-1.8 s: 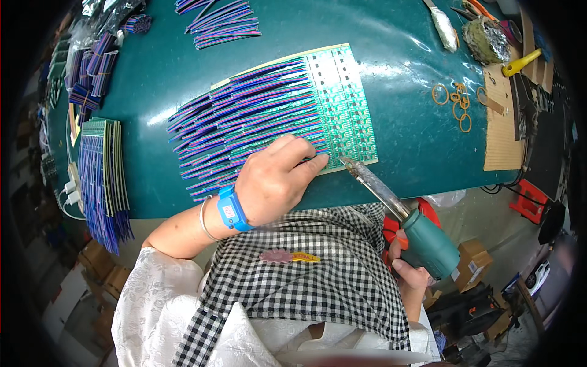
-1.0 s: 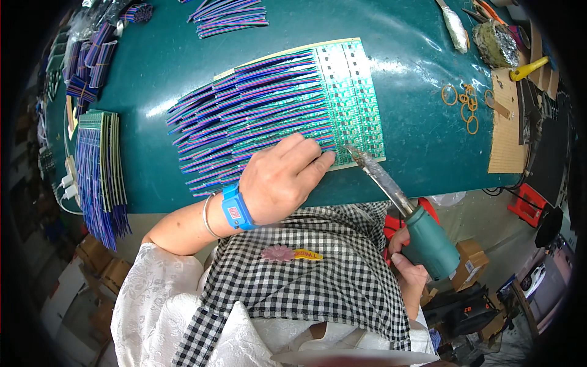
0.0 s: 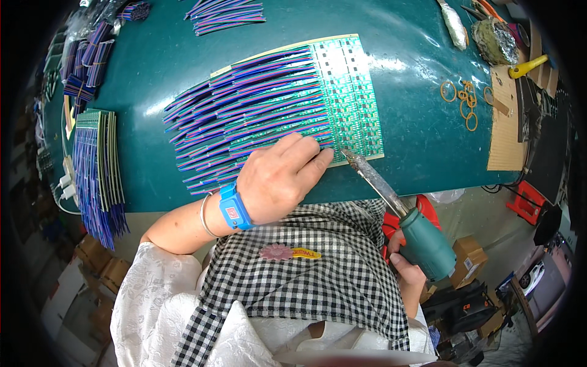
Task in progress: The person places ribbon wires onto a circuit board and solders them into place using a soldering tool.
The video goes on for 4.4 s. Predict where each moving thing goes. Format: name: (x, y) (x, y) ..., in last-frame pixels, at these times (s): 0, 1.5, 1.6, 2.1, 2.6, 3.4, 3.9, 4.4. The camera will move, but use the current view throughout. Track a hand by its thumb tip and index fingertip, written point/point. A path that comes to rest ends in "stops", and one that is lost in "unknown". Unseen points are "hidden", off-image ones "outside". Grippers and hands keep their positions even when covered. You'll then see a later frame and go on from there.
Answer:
green soldering gun: (414, 223) (434, 217) (438, 215) (436, 210) (435, 209) (421, 227) (420, 226) (413, 224)
blue-purple ribbon wire: (325, 145) hidden hidden (290, 158) (290, 158) hidden hidden hidden
blue-purple ribbon wire: (231, 26) (231, 26) (231, 26) (231, 26) (262, 25) (325, 155) stops
left hand: (311, 171)/(327, 151) (313, 175)/(331, 153) (312, 175)/(325, 159) (248, 17)/(248, 12) (251, 21)/(252, 15) (313, 172)/(331, 157) stops
right hand: (391, 254)/(399, 245) (402, 255)/(413, 216) (406, 256)/(417, 215) (404, 252)/(418, 213) (403, 250)/(417, 211) (395, 261)/(403, 232) (394, 259)/(400, 249) (389, 256)/(396, 245)

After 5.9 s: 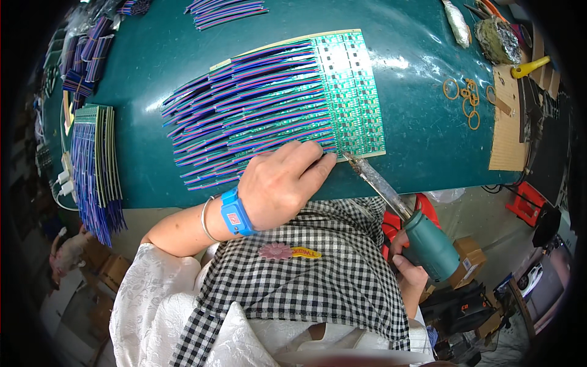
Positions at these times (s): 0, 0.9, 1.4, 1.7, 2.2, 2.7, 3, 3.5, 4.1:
green soldering gun: (418, 226) (418, 221) (414, 223) (423, 223) (418, 222) (416, 220) (426, 221) (448, 217) (544, 137)
right hand: (390, 259)/(402, 236) (391, 256)/(399, 236) (391, 256)/(399, 237) (398, 258)/(405, 242) (394, 253)/(401, 242) (392, 254)/(399, 235) (396, 258)/(407, 225) (417, 254)/(425, 223) (517, 165)/(523, 140)

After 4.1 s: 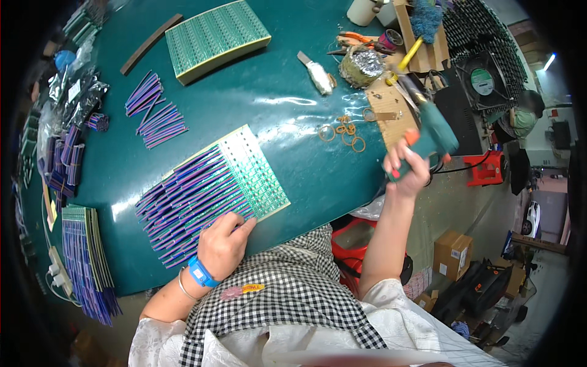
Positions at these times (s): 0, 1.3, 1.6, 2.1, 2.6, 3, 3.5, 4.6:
green soldering gun: (429, 114) (370, 149) (375, 150) (345, 162) (333, 187) (328, 184) (336, 173) (332, 178)
blue-purple ribbon wire: (168, 139) (168, 139) (184, 138) (205, 130) (233, 148) stops
left hand: (244, 231)/(255, 221) (158, 151)/(158, 146) (184, 138)/(181, 135) (200, 146)/(201, 132) (228, 162)/(240, 148) (229, 167)/(239, 151) (228, 171)/(237, 152) (232, 166)/(236, 152)
right hand: (414, 154)/(413, 130) (352, 208)/(360, 166) (356, 210)/(366, 164) (334, 217)/(335, 179) (324, 238)/(320, 202) (322, 233)/(318, 210) (327, 223)/(323, 194) (324, 228)/(324, 205)

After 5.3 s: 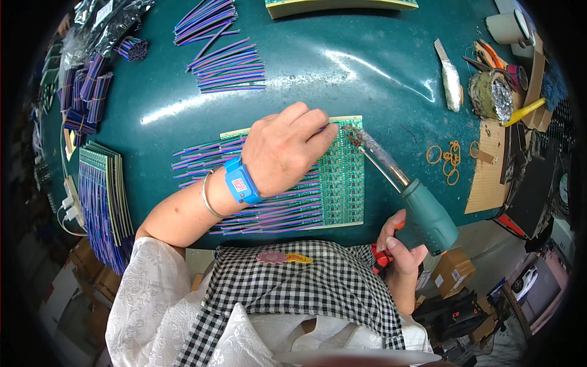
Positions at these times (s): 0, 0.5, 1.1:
green soldering gun: (416, 194) (434, 196) (440, 194)
blue-purple ribbon wire: (327, 124) (330, 123) (299, 124)
left hand: (314, 143)/(333, 128) (316, 143)/(333, 127) (254, 86)/(252, 82)
right hand: (388, 240)/(396, 210) (399, 243)/(408, 205) (405, 239)/(418, 200)

